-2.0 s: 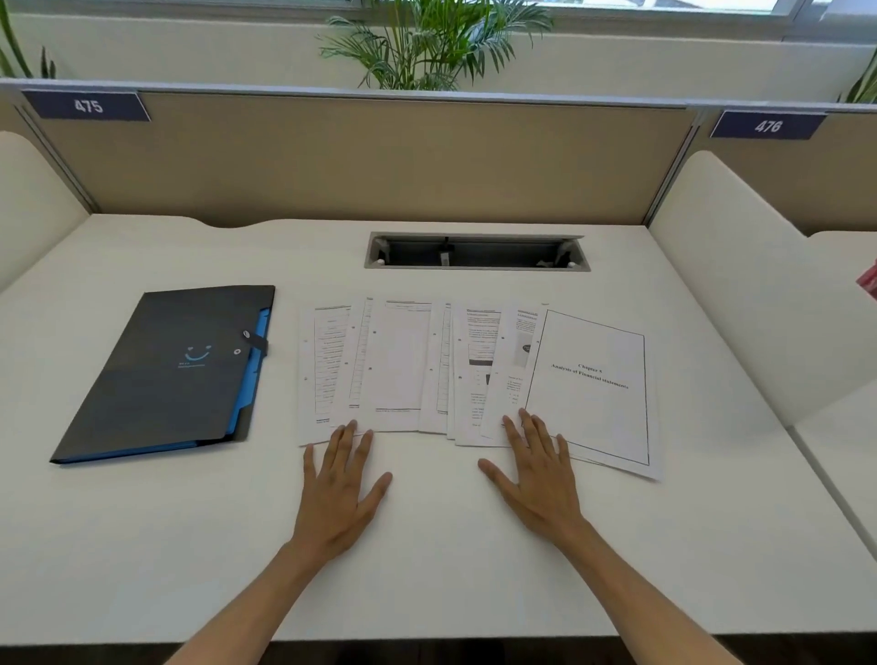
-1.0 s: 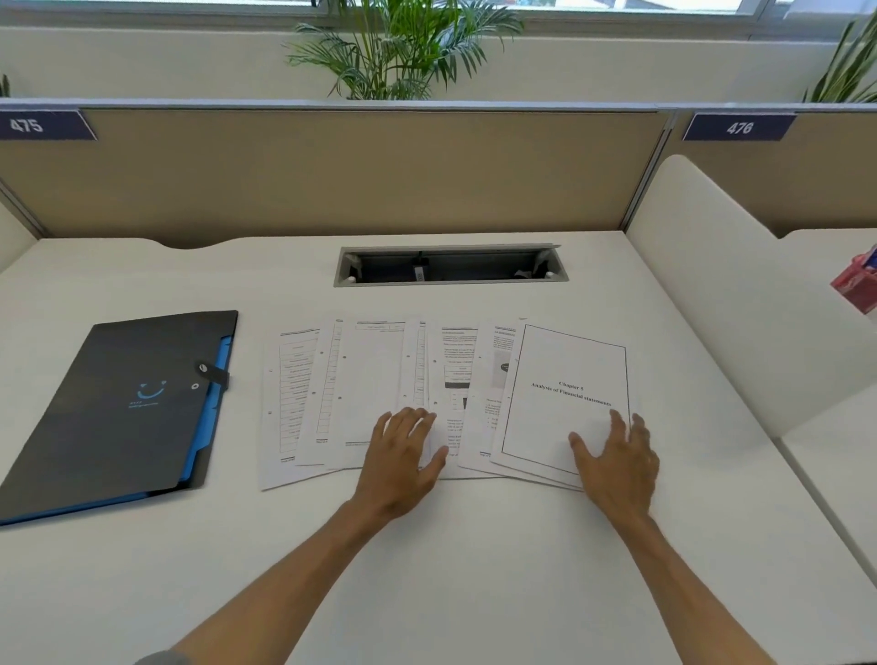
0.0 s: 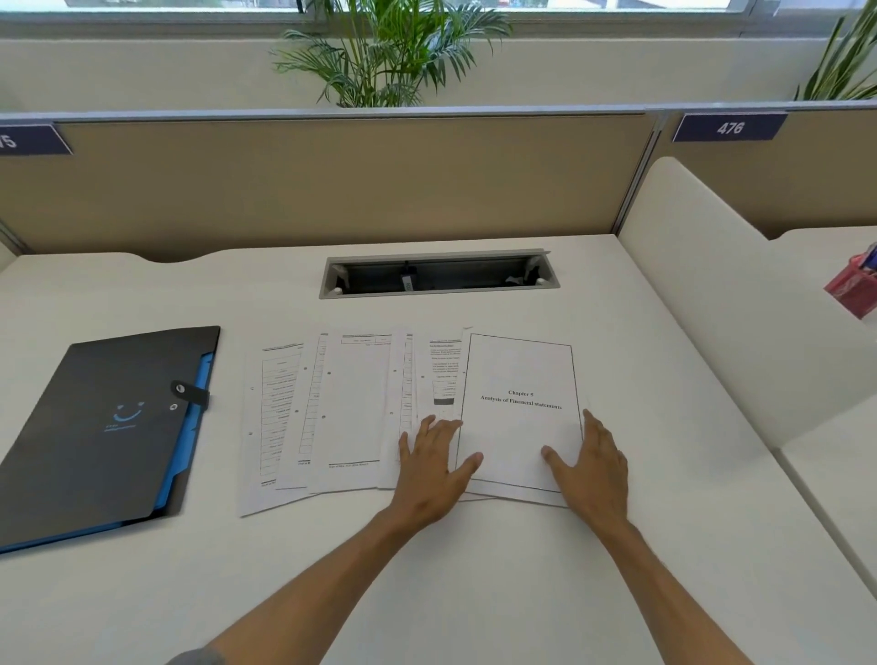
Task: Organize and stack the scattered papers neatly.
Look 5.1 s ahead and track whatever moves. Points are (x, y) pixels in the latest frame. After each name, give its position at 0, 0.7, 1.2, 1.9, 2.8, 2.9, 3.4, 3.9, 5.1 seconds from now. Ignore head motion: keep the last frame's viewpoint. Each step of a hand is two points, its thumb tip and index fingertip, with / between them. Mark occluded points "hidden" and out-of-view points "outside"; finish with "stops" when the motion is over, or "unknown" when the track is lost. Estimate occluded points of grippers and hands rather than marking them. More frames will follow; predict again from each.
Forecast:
stack of white papers with title page: (518, 411) (494, 415) (494, 420) (492, 380) (437, 444) (437, 449) (465, 417) (519, 411) (485, 374)
left hand: (475, 449)/(458, 417) (452, 434)/(439, 403) (453, 440)/(428, 414) (424, 433)/(431, 405) (382, 418)/(384, 401) (387, 425)/(389, 410) (418, 436)/(421, 429) (421, 421)/(383, 413) (405, 405)/(432, 397)
right hand: (548, 447)/(591, 413) (531, 447)/(569, 407) (531, 449)/(567, 412) (535, 394)/(527, 389) (497, 408)/(496, 402) (492, 421)/(491, 412) (517, 444)/(512, 454) (569, 433)/(565, 427) (536, 398)/(543, 375)

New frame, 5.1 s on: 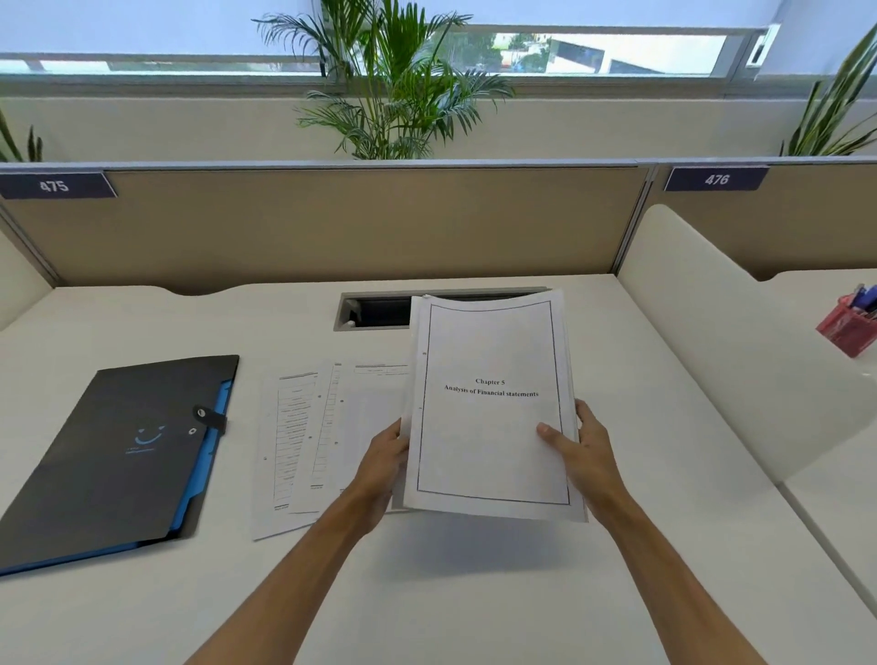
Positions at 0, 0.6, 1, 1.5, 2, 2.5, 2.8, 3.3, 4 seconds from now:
stack of white papers with title page: (492, 400) (456, 383) (454, 409) (460, 435) (469, 430) (503, 442) (505, 440) (473, 416) (438, 393)
white punched sheets with faint box: (367, 422) (367, 422) (367, 422) (367, 422) (367, 422) (367, 422) (377, 436) (361, 416) (333, 399)
left hand: (416, 430)/(442, 423) (399, 400)/(404, 387) (393, 429)/(404, 416) (402, 418)/(409, 407) (417, 447)/(425, 443) (356, 462)/(290, 449) (350, 465)/(299, 450) (349, 463)/(346, 448) (363, 470)/(374, 442)
right hand: (540, 425)/(547, 403) (505, 405)/(504, 397) (499, 417)/(498, 412) (510, 413)/(514, 411) (512, 446)/(512, 463) (549, 450)/(548, 454) (550, 449)/(549, 455) (517, 432)/(512, 431) (496, 398)/(520, 359)

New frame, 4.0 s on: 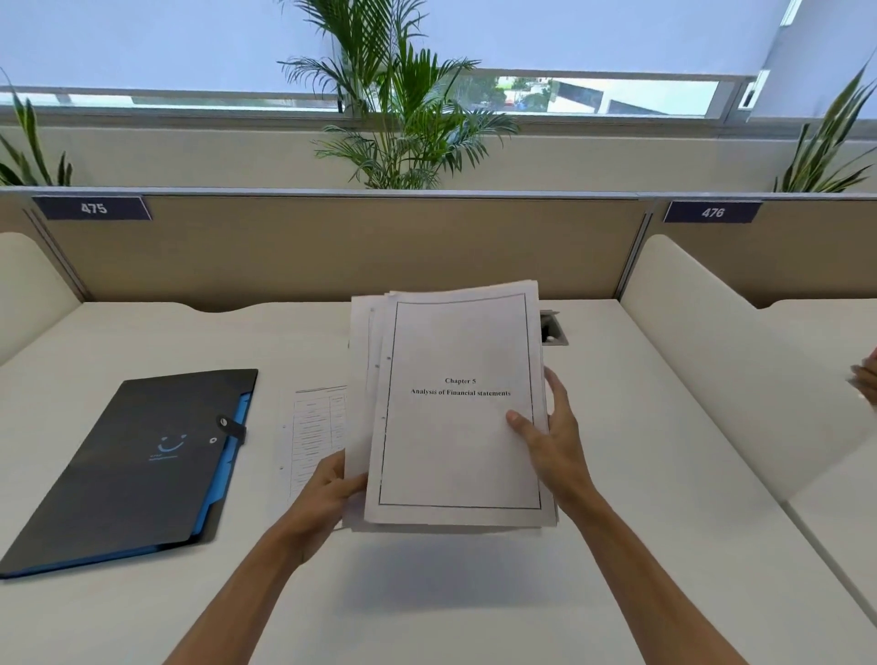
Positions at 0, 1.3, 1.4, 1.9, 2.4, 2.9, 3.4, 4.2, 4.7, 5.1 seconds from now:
stack of white papers with title page: (456, 403) (443, 442) (444, 447) (454, 443) (443, 445) (457, 446) (454, 440) (437, 413) (425, 401) (414, 404)
white sheet with printed table: (317, 441) (317, 441) (317, 441) (317, 441) (317, 441) (317, 441) (334, 459) hidden hidden hidden
left hand: (388, 471)/(394, 450) (396, 415)/(401, 402) (398, 411)/(402, 399) (412, 409)/(414, 395) (399, 471)/(403, 468) (316, 468)/(290, 476) (318, 494)/(301, 481) (372, 474)/(385, 456) (326, 412)/(368, 414) (359, 417)/(373, 415)
right hand: (509, 410)/(532, 374) (488, 395)/(489, 389) (491, 389)/(494, 383) (507, 384)/(510, 381) (491, 469)/(494, 490) (512, 460)/(509, 475) (509, 456)/(499, 464) (492, 427)/(489, 417) (486, 419)/(507, 376) (468, 412)/(463, 402)

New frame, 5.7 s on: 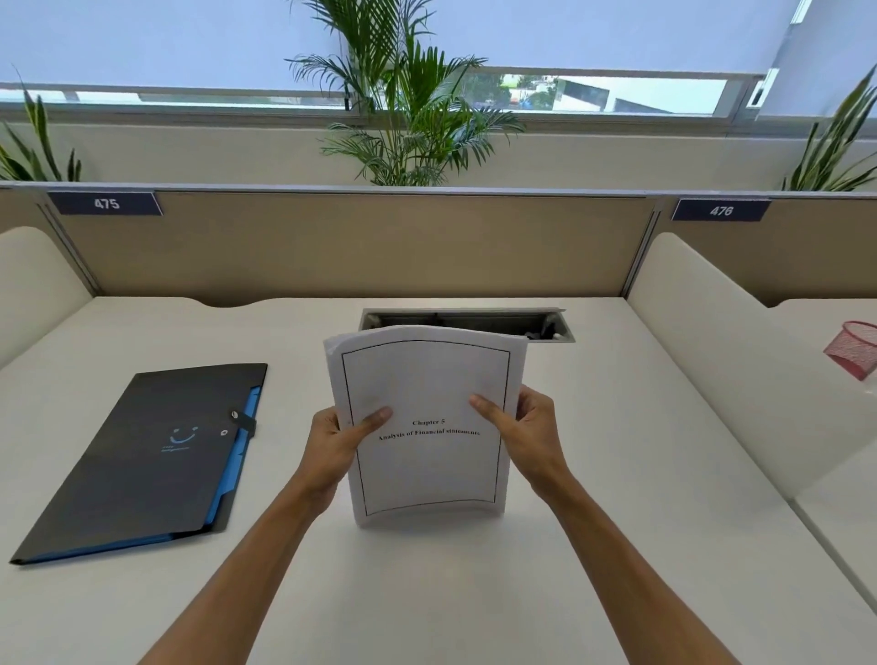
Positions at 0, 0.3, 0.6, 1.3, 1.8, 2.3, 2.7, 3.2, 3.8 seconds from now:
stack of white papers with title page: (429, 426) (433, 417) (433, 421) (415, 370) (417, 408) (416, 438) (421, 440) (447, 416) (446, 385)
left hand: (390, 407)/(396, 402) (392, 384)/(398, 380) (390, 381)/(398, 385) (332, 357)/(339, 342) (353, 421)/(347, 402) (355, 429)/(346, 418) (356, 432)/(349, 424) (384, 385)/(391, 369) (400, 392)/(404, 393)
right hand: (475, 395)/(474, 381) (478, 376)/(476, 374) (480, 393)/(486, 373) (487, 404)/(489, 393) (493, 411)/(492, 407) (481, 418)/(485, 413) (491, 413)/(496, 408) (460, 385)/(460, 368) (496, 374)/(491, 371)

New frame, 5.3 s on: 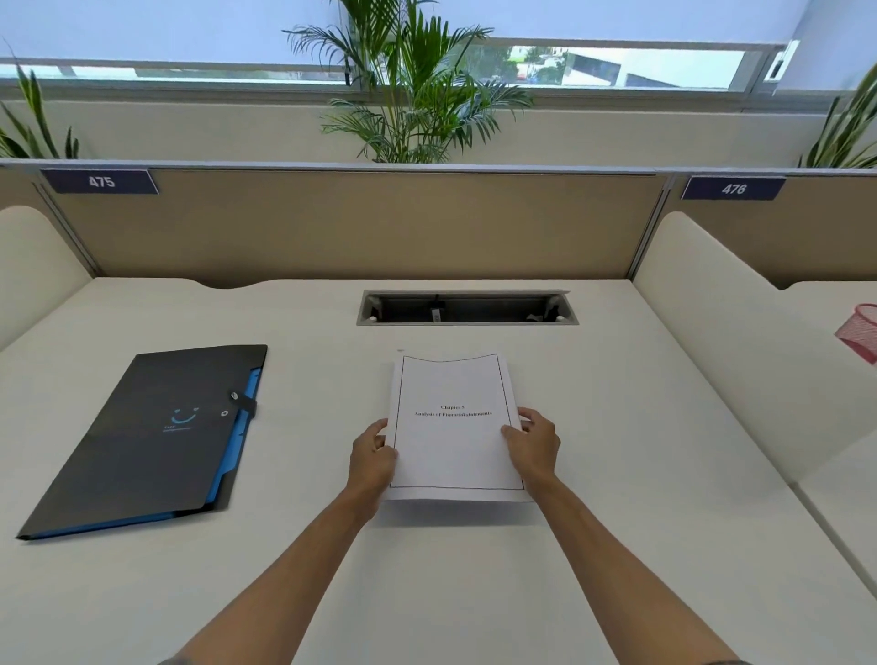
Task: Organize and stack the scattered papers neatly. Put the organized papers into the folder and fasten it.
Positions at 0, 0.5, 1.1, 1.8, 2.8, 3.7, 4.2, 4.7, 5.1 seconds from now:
black and blue smiley folder: (160, 435) (160, 435) (160, 435) (160, 435) (179, 429) (265, 433) stops
left hand: (385, 458)/(391, 424) (399, 467)/(390, 443) (373, 447)/(350, 416) (233, 442)/(216, 413) (125, 480)/(89, 453) (199, 482)/(181, 455) (301, 461)/(304, 448) (412, 458)/(386, 450) (406, 441)/(387, 428)
right hand: (506, 431)/(511, 415) (506, 437)/(515, 427) (466, 423)/(499, 397) (313, 429)/(335, 393) (222, 467)/(252, 435) (312, 475)/(332, 465) (411, 435)/(430, 417) (486, 448)/(511, 435) (486, 447)/(512, 439)

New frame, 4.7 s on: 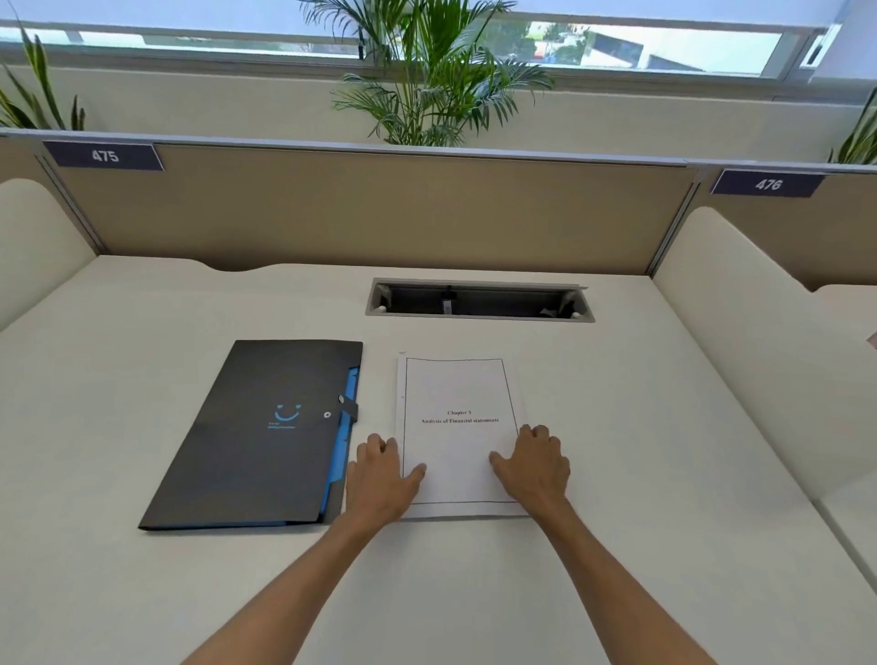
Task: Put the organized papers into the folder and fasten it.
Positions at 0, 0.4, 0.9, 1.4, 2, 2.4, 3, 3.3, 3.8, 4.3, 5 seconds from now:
stack of white papers with title page: (459, 429) (463, 427) (465, 412) (467, 359) (469, 383) (461, 388) (483, 412) (482, 390) (475, 381) (474, 411) (493, 390)
left hand: (420, 459)/(393, 448) (415, 440)/(395, 426) (427, 435)/(415, 426) (419, 405)/(420, 386) (433, 388)/(430, 373) (430, 380)/(431, 370) (427, 365)/(431, 348) (408, 354)/(412, 355) (390, 384)/(397, 372) (398, 402)/(405, 394) (417, 331)/(409, 309)
right hand: (497, 451)/(523, 438) (497, 449)/(524, 442) (491, 432)/(541, 408) (514, 375)/(512, 365) (512, 379)/(509, 374) (505, 373)/(499, 376) (517, 373)/(522, 387) (558, 353)/(624, 304) (555, 392)/(556, 384) (560, 391)/(564, 383) (551, 355)/(541, 353)

